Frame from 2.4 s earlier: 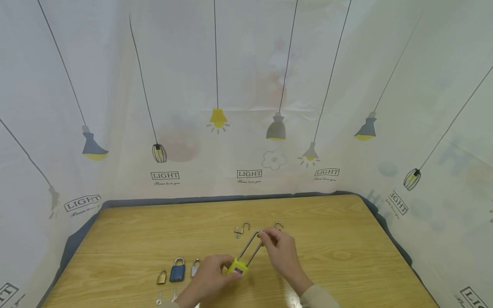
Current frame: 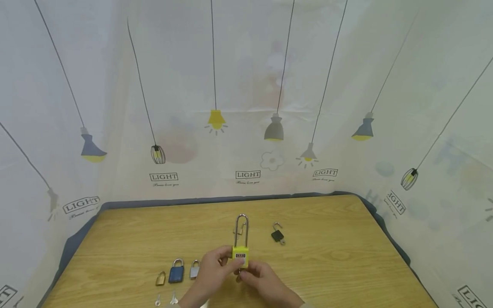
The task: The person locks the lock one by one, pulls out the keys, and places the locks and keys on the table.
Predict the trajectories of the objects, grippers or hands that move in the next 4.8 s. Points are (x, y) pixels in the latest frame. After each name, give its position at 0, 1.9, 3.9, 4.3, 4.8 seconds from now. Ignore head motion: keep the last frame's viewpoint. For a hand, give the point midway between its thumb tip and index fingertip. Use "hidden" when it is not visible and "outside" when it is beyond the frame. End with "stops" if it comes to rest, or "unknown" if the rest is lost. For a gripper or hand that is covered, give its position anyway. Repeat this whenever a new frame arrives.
yellow long-shackle padlock: (240, 252) (236, 252) (235, 248) (224, 236) (218, 247)
left hand: (244, 250) (240, 251) (237, 244) (228, 235) (221, 246)

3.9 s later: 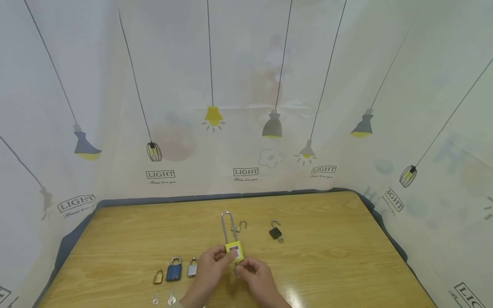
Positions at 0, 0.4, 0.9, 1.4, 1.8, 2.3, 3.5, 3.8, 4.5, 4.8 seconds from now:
yellow long-shackle padlock: (233, 246) (222, 235) (216, 245) (214, 256) (214, 257) (213, 257) (211, 259) stops
large key of the yellow padlock: hidden (234, 279) (234, 280) (233, 281) (234, 282) (233, 283) (229, 283) (225, 284) (215, 289) (215, 289)
left hand: (235, 243) (226, 234) (219, 244) (218, 257) (217, 257) (213, 257) (211, 256) (205, 251) (194, 251) (195, 252)

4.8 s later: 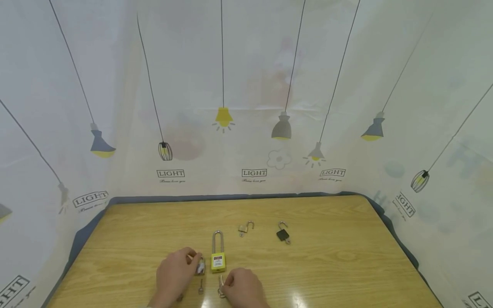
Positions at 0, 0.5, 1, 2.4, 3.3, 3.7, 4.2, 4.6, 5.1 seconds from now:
small brass padlock: (244, 228) (244, 228) (244, 228) (244, 228) (248, 226) (248, 230) (249, 233) (251, 234) (247, 244)
left hand: (203, 250) (204, 252) (205, 251) (238, 232) (245, 229) (243, 229) (243, 230) (246, 230) (247, 242)
right hand: (225, 283) (226, 283) (227, 282) (268, 264) (269, 265) (270, 266) (267, 268) (268, 264) (263, 235)

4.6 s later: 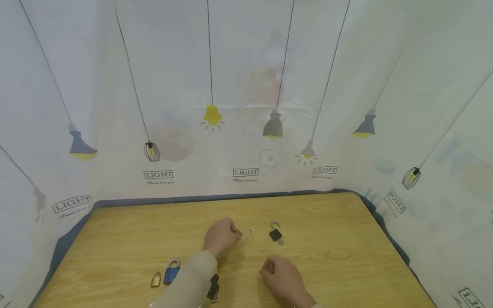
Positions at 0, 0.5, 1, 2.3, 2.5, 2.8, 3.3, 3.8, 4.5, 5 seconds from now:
small brass padlock: (243, 235) (239, 247) (242, 252) stops
left hand: (238, 232) (239, 244) (241, 249) (247, 251) (247, 251) (247, 253) (247, 254) (247, 251) (247, 254) (248, 250)
right hand: (261, 265) (255, 237) (252, 238) (252, 232) (251, 233) (244, 239) (245, 241) (247, 242) (248, 248) (246, 242)

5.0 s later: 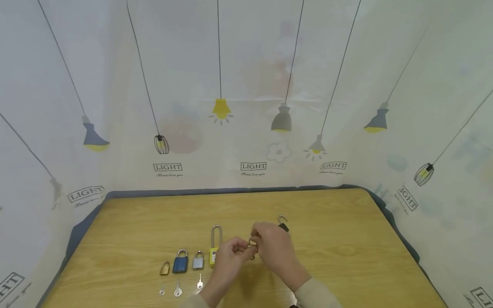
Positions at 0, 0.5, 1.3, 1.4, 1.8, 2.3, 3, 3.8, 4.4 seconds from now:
small brass padlock: (253, 246) (251, 246) (247, 240) stops
small key of the brass padlock: (252, 258) (250, 258) (247, 251) stops
left hand: (255, 244) (253, 244) (249, 237) (249, 236) stops
right hand: (253, 235) (252, 235) (258, 241) (255, 245) (248, 247) (248, 246) stops

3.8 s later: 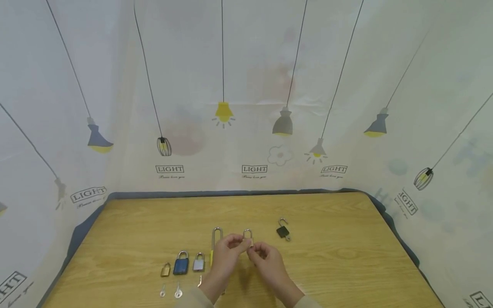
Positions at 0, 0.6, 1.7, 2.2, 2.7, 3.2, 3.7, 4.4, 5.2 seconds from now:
small brass padlock: (248, 239) (247, 239) (247, 239) (240, 230) (240, 232) (241, 240) (243, 253) (243, 260) (242, 260)
left hand: (249, 233) (249, 234) (248, 235) (242, 226) (243, 228) (243, 236) (244, 249) (243, 253) (241, 256)
right hand: (249, 245) (248, 245) (248, 245) (248, 248) (249, 251) (256, 245) (259, 246) (258, 249) (258, 251)

